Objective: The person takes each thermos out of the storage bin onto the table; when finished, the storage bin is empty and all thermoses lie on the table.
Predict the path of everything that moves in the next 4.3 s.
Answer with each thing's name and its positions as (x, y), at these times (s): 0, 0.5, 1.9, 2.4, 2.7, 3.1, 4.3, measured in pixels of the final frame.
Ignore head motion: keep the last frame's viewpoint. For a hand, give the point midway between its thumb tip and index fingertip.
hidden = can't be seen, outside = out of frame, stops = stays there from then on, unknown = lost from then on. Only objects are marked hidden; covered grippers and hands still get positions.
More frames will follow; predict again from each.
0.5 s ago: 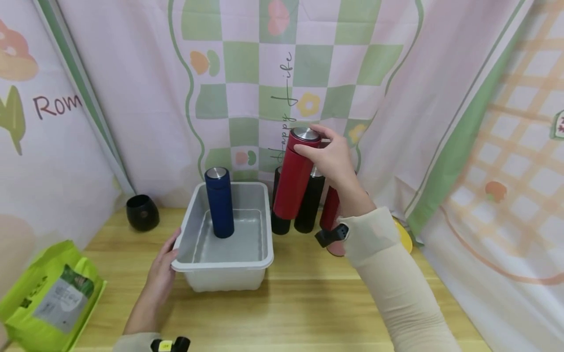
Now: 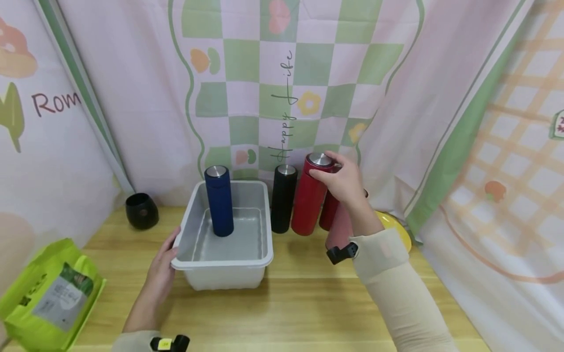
red thermos: (311, 195) (317, 212) (317, 221) stops
right hand: (331, 160) (333, 183) (335, 190) (316, 169) (288, 160) (257, 159) (228, 174)

